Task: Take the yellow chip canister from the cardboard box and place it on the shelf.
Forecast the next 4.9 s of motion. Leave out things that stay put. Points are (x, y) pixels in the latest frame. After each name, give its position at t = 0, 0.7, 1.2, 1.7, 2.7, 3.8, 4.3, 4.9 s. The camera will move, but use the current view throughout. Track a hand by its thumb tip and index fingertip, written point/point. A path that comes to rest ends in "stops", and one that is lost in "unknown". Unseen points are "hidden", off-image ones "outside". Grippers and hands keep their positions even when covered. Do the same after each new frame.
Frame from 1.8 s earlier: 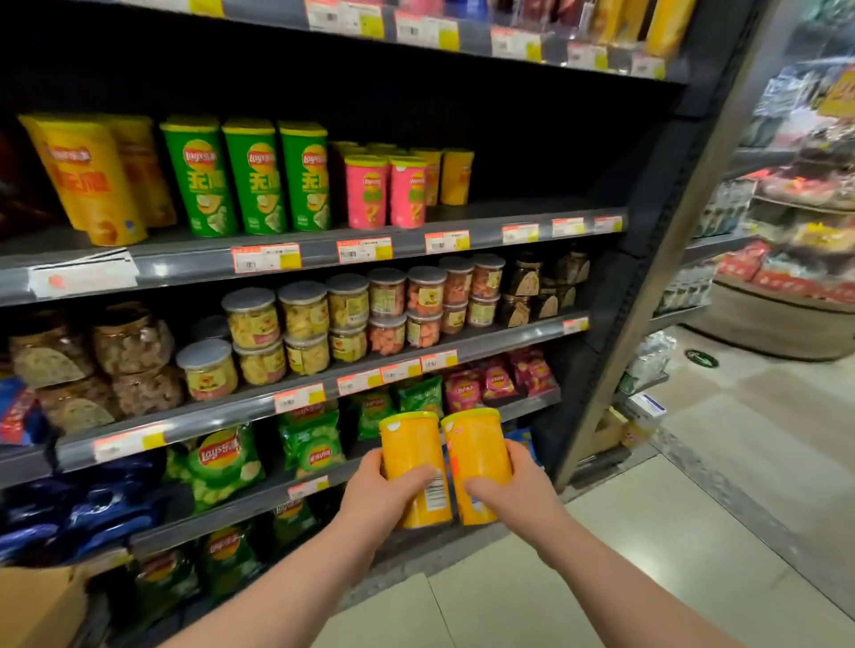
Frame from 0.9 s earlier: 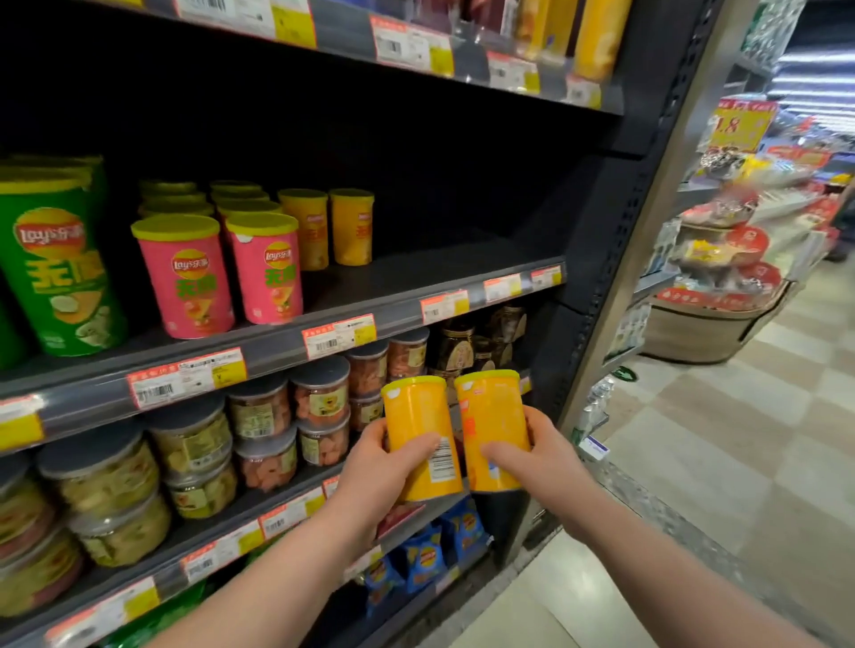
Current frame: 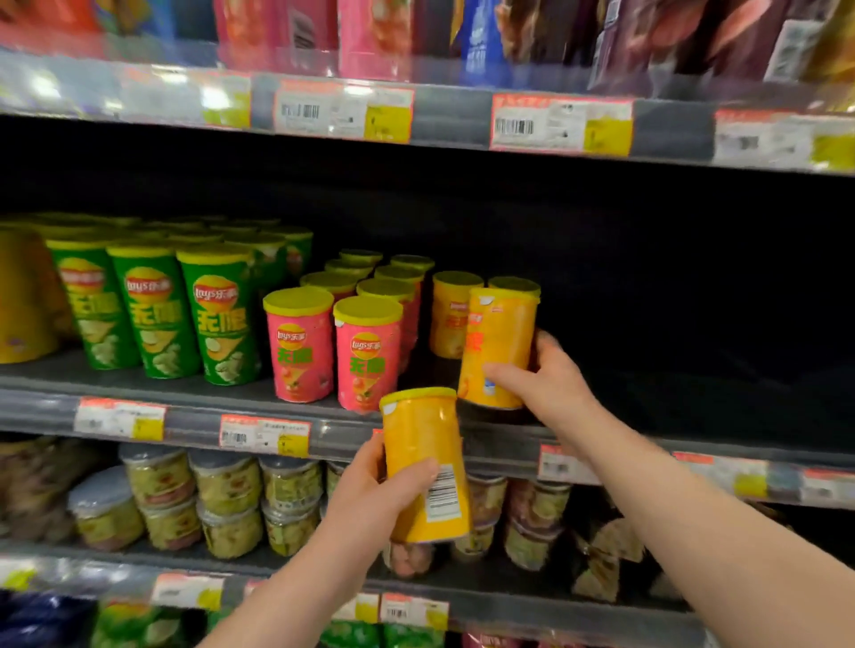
short yellow chip canister: (497, 347) (457, 338) (453, 325) stops
short yellow chip canister: (425, 464) (409, 453) (394, 443) (412, 428) (525, 345) (530, 348) (517, 329) (513, 323)
left hand: (435, 458)/(420, 435) (420, 441)/(397, 420) (409, 435)/(387, 408) (434, 423)/(405, 395) (478, 452)/(466, 420) (472, 471)/(463, 434) (474, 454)/(465, 429) (477, 456)/(467, 432)
right hand: (481, 364)/(507, 331) (447, 362)/(485, 332) (441, 346)/(465, 329) (455, 339)/(473, 326) (500, 366)/(548, 335) (505, 378)/(550, 336) (494, 359)/(527, 323) (490, 353)/(526, 323)

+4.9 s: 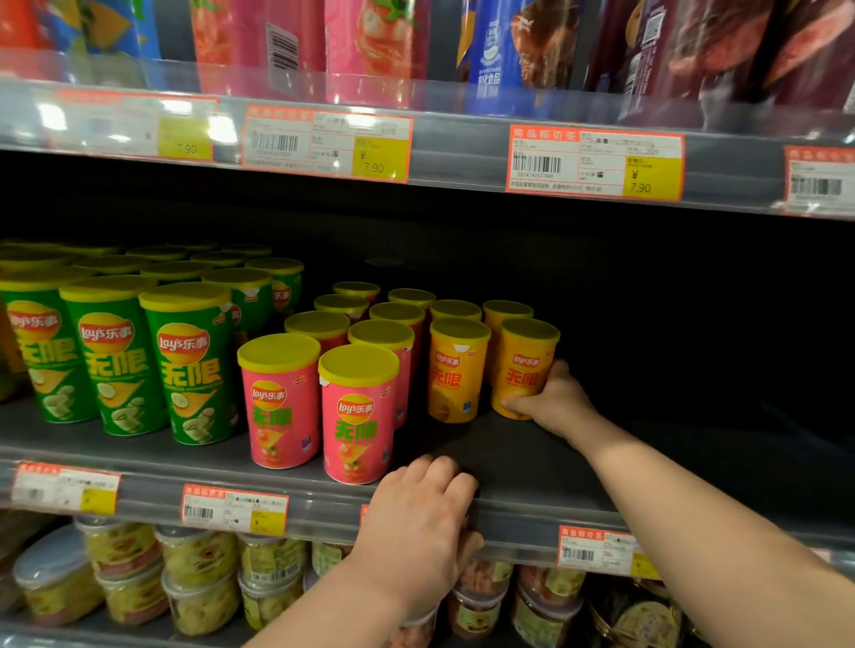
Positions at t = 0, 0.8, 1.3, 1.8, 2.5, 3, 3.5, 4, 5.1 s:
short yellow chip canister: (524, 367) (514, 401) (514, 401) (523, 369) (514, 364) (527, 368) (527, 368) hidden hidden
left hand: (483, 543)/(472, 506) (486, 556)/(474, 515) (480, 546)/(471, 512) (484, 548)/(472, 511) (484, 548)/(471, 512) (484, 533)/(467, 470) outside/(363, 595) outside unknown
right hand: (499, 402)/(538, 367) (456, 360)/(461, 309) (461, 348)/(461, 308) (513, 365)/(545, 321) (503, 371)/(541, 313) (505, 446)/(501, 409) (400, 614)/(385, 564) outside unknown

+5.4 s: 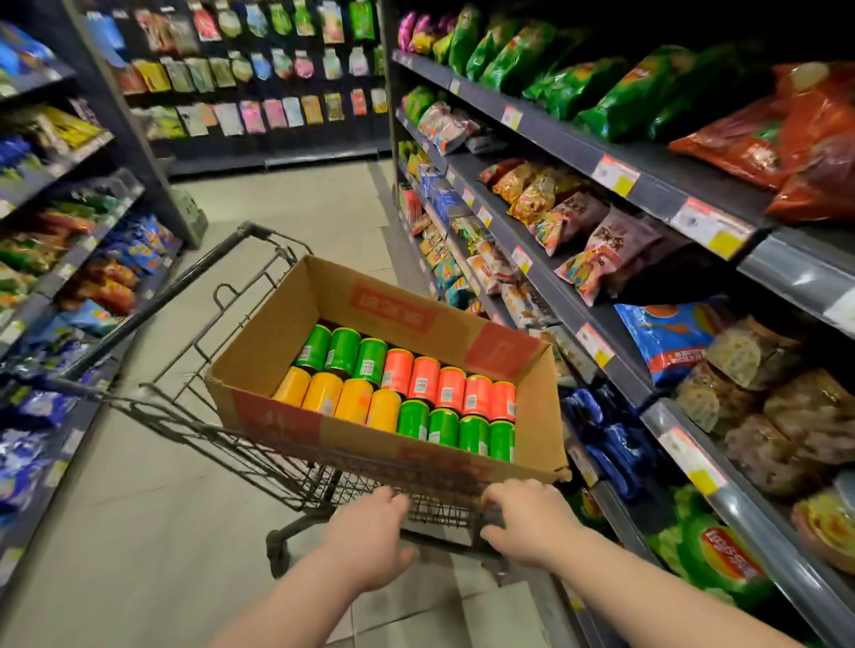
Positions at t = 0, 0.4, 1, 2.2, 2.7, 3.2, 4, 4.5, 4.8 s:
short yellow chip canister: (383, 409) (383, 409) (383, 409) (380, 416) (376, 422) (394, 412) (431, 420) (430, 421) (436, 414)
short yellow chip canister: (353, 401) (353, 401) (353, 401) (352, 418) (351, 422) (361, 430) (378, 458) (380, 449) (385, 437)
left hand: (417, 542)/(407, 501) (411, 453)/(400, 431) (362, 388)/(359, 378) (369, 388)/(366, 377) (365, 393)/(362, 380) (372, 405)/(375, 387) (395, 433)/(395, 415) (396, 433)/(399, 414) (395, 423)/(401, 404)
right hand: (480, 521)/(480, 492) (461, 453)/(468, 439) (413, 405)/(419, 401) (375, 403)/(392, 392) (365, 417)/(394, 399) (381, 406)/(422, 388) (420, 414)/(460, 399) (420, 416)/(459, 398) (424, 408)/(467, 392)

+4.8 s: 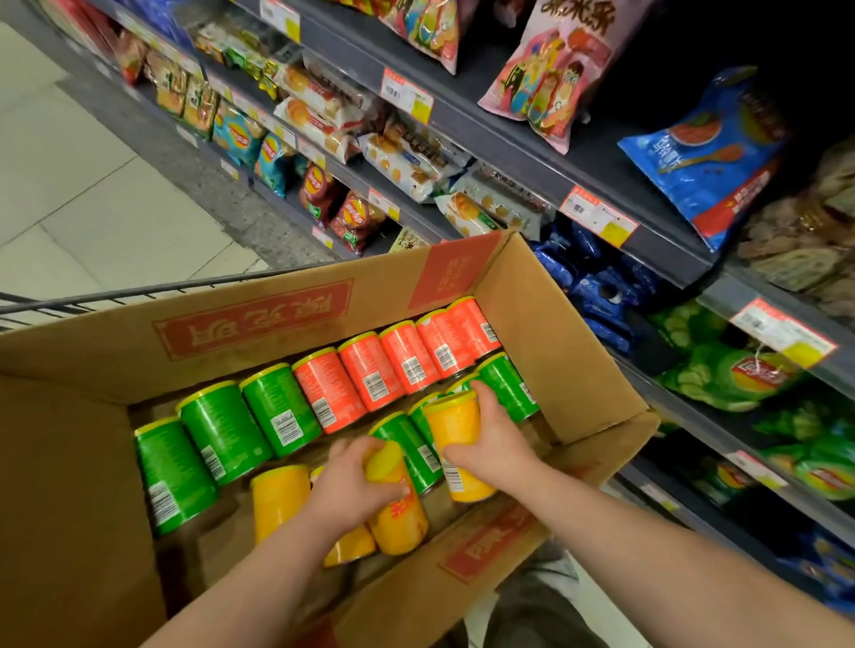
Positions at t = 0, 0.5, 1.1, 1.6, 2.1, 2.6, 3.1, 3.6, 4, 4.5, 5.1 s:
short yellow chip canister: (461, 446) (522, 426) outside outside hidden hidden hidden hidden hidden hidden hidden
short yellow chip canister: (394, 502) (439, 448) outside outside hidden hidden hidden hidden hidden hidden hidden
left hand: (406, 489)/(383, 441) (460, 413)/(423, 383) outside/(788, 572) outside unknown
right hand: (441, 450)/(471, 376) (500, 421)/(543, 341) outside outside unknown

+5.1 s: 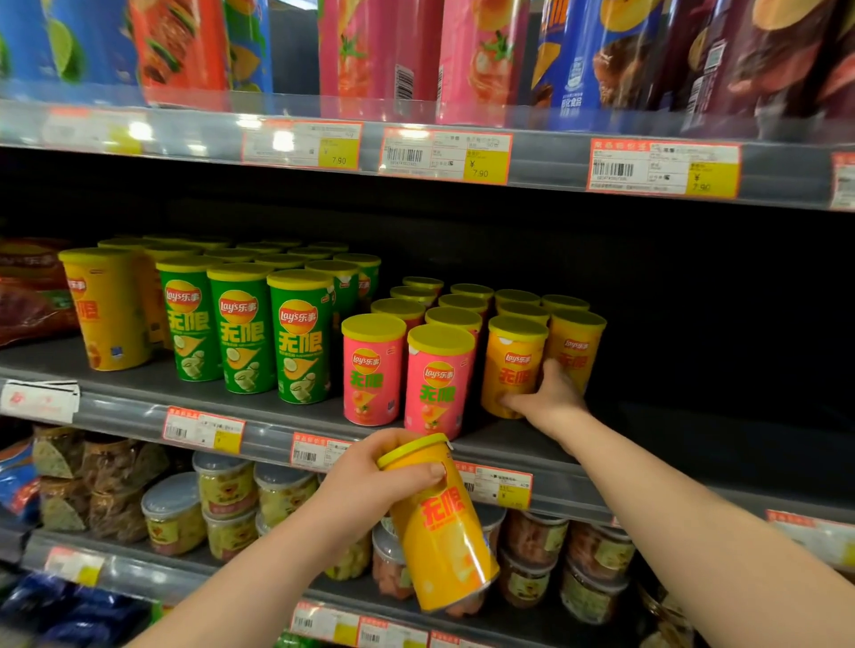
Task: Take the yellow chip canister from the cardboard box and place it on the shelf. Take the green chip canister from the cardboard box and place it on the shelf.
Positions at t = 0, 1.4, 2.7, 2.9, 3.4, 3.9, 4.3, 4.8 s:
short yellow chip canister: (438, 522) (591, 384) (583, 376) (591, 380) (591, 380) hidden hidden hidden
left hand: (442, 472)/(434, 440) (535, 494)/(534, 470) (536, 476)/(538, 440) (521, 512)/(520, 462) (391, 639)/(383, 585) outside outside outside
right hand: (498, 394)/(530, 365) (576, 384)/(604, 353) (568, 401)/(603, 364) (590, 414)/(617, 373) (461, 591)/(449, 542) outside outside outside

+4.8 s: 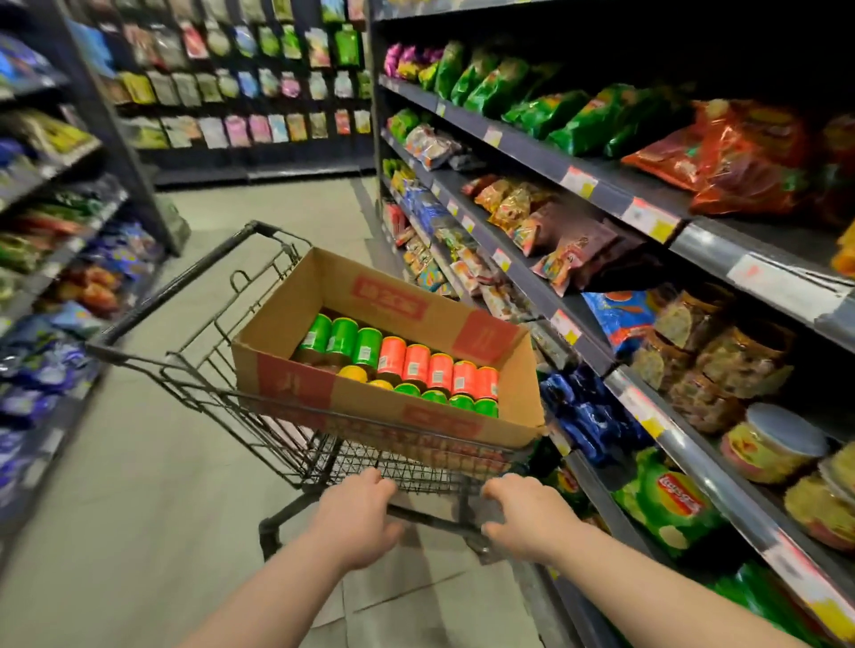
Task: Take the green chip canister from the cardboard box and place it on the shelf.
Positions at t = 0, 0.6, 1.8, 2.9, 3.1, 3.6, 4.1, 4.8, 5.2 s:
short yellow chip canister: (353, 374) (353, 374) (350, 376) (337, 397) (332, 394) (357, 363) (406, 348) (490, 464) outside
short yellow chip canister: (381, 385) (381, 385) (381, 385) (374, 394) (370, 393) (400, 366) (444, 361) (525, 508) outside
left hand: (404, 519)/(393, 493) (412, 417)/(402, 403) (345, 374)/(344, 366) (351, 383)/(327, 387) (346, 380)/(323, 383) (372, 348)/(352, 356) (416, 333)/(407, 340) (500, 458)/(494, 447) outside
right hand: (479, 520)/(479, 492) (466, 411)/(463, 399) (390, 389)/(397, 387) (363, 394)/(390, 392) (358, 397)/(388, 391) (389, 367)/(416, 363) (432, 362)/(467, 360) (509, 500)/(585, 511) outside

